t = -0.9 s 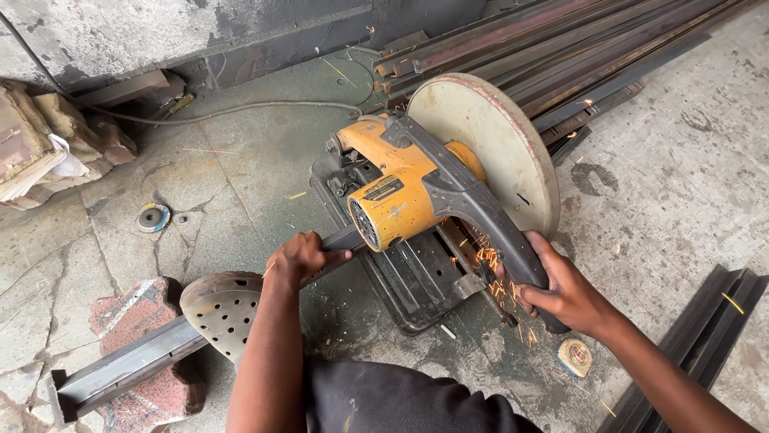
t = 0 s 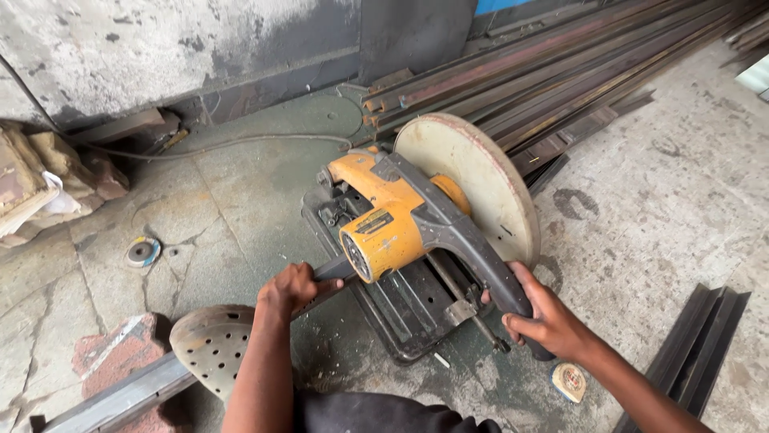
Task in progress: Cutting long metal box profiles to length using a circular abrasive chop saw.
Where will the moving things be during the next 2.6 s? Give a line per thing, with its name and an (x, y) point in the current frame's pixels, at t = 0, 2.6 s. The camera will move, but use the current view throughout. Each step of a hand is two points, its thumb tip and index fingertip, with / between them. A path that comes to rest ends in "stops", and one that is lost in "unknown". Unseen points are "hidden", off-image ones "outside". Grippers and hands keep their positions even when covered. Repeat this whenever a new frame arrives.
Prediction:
yellow abrasive chop saw: (415, 223) (387, 106)
short grey steel profile: (246, 334) (393, 282)
right hand: (507, 322)/(493, 263) (408, 235)/(401, 218)

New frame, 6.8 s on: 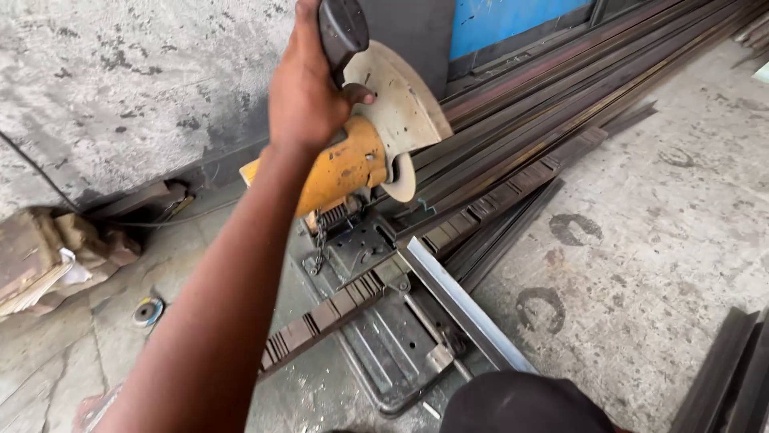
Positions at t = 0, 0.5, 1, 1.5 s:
short grey steel profile: hidden (505, 301) (513, 306) (517, 289)
left hand: (371, 99)/outside (386, 89)/(330, 17) (380, 84)/(326, 15) (376, 84)/(325, 20)

